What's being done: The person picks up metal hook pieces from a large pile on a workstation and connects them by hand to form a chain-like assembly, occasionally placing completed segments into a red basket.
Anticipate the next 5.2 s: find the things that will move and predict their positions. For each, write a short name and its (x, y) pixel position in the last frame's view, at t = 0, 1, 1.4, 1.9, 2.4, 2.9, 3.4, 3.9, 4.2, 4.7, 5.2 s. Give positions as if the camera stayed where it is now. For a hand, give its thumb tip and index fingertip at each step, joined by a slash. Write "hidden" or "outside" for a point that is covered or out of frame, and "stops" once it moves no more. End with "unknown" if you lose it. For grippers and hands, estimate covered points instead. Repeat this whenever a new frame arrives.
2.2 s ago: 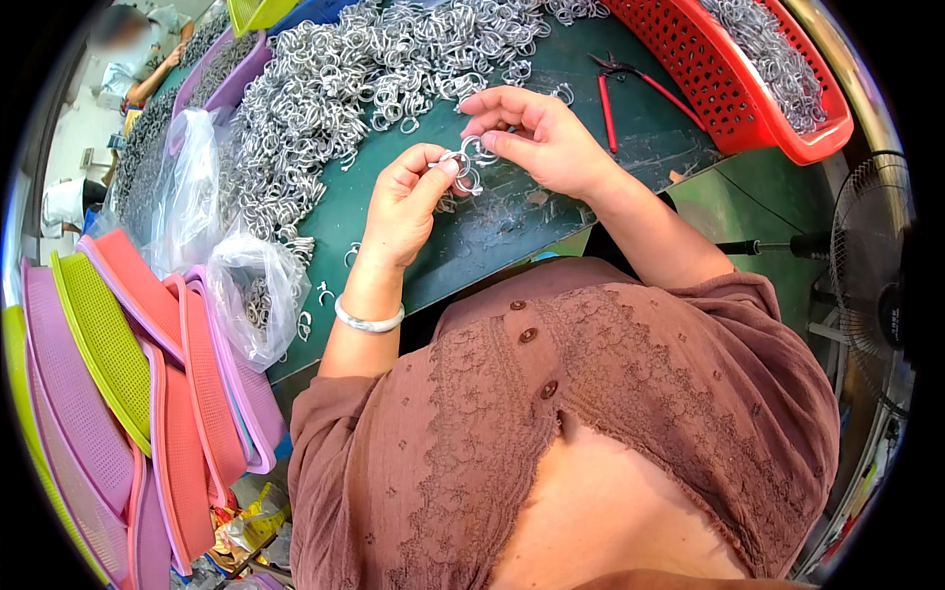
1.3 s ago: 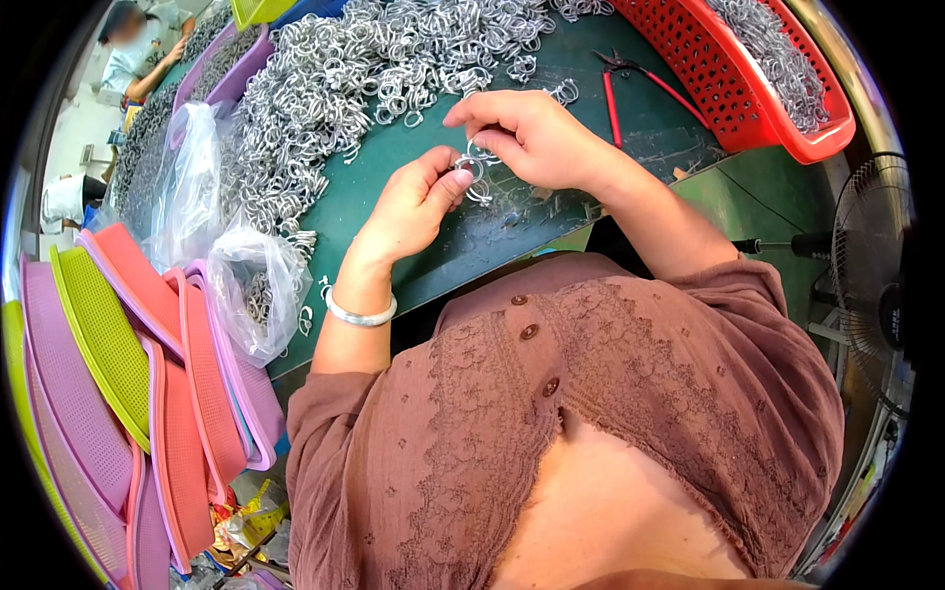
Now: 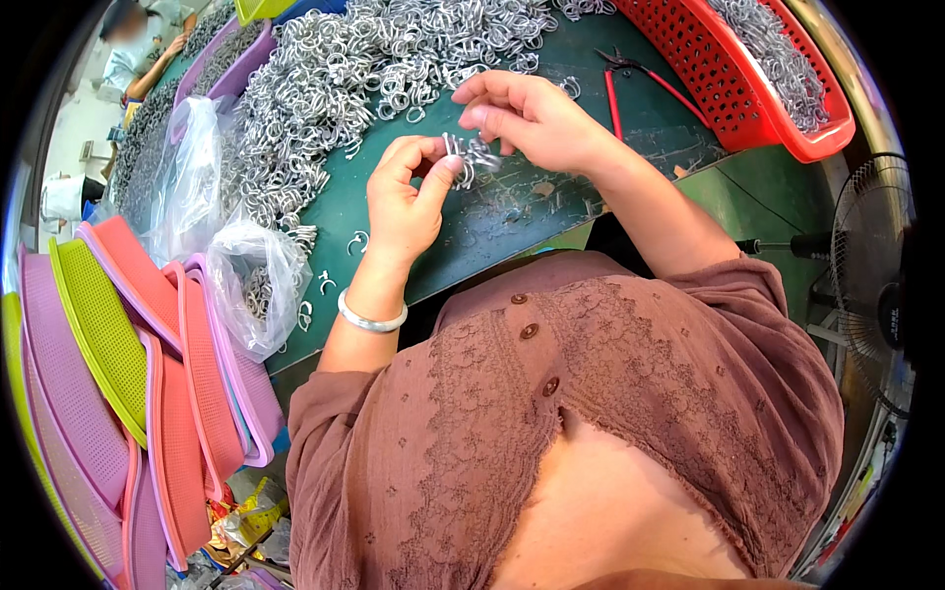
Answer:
bunch of silver metal hooks: (459, 162) (418, 166) hidden hidden hidden hidden hidden hidden hidden hidden hidden
left hand: (455, 160)/(450, 152) (393, 185)/(399, 153) (461, 167)/(463, 171) (444, 149)/(449, 156) (444, 147)/(448, 158) (455, 137)/(457, 136) (461, 139)/(466, 143) (457, 145)/(465, 148) stops
right hand: (474, 130)/(458, 102) (504, 151)/(486, 141) (489, 146)/(473, 135) (494, 157)/(470, 114) (495, 151)/(473, 110) (502, 139)/(480, 112) (495, 149)/(478, 112) (502, 137)/(480, 105) (502, 132)/(481, 105) (500, 133)/(479, 100) (498, 127)/(487, 102)

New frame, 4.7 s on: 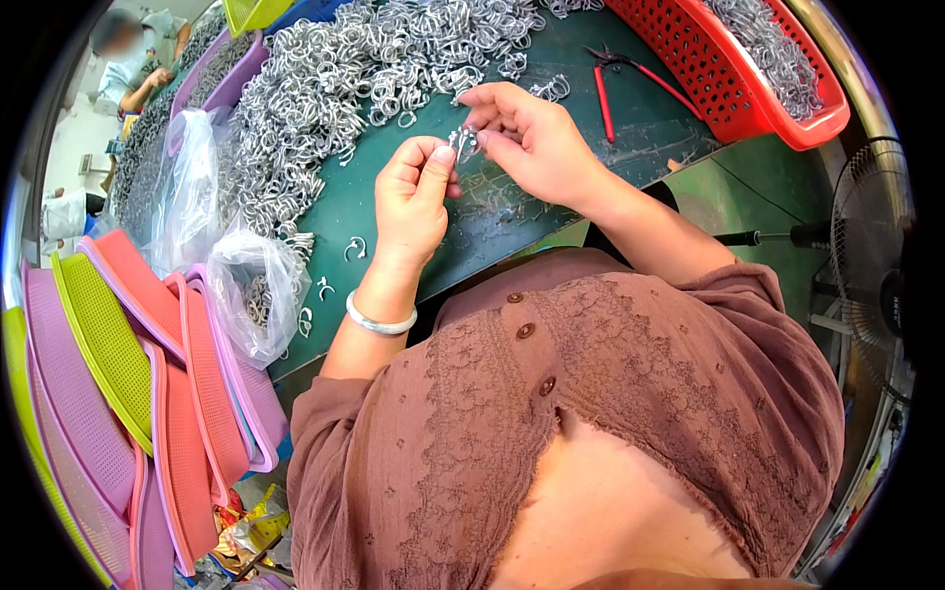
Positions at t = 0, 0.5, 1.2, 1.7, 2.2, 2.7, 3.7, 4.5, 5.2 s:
small cluster of linked metal hooks: (464, 143) (465, 142) (456, 140) (449, 139) (455, 135) (452, 133) stops
left hand: (447, 146)/(454, 156) (451, 150)/(457, 156) (451, 155)/(450, 144) (440, 153)/(437, 142) (437, 146)/(445, 149) (437, 147)/(445, 146) (423, 143)/(431, 135) (424, 140)/(436, 139) (430, 139)/(443, 139)
right hand: (490, 134)/(468, 102) (487, 129)/(475, 105) (473, 129)/(456, 114) (467, 130)/(458, 125) (465, 125)/(458, 113) (470, 127)/(460, 113) (471, 127)/(458, 123) (469, 133)/(448, 109) (468, 129)/(454, 98)

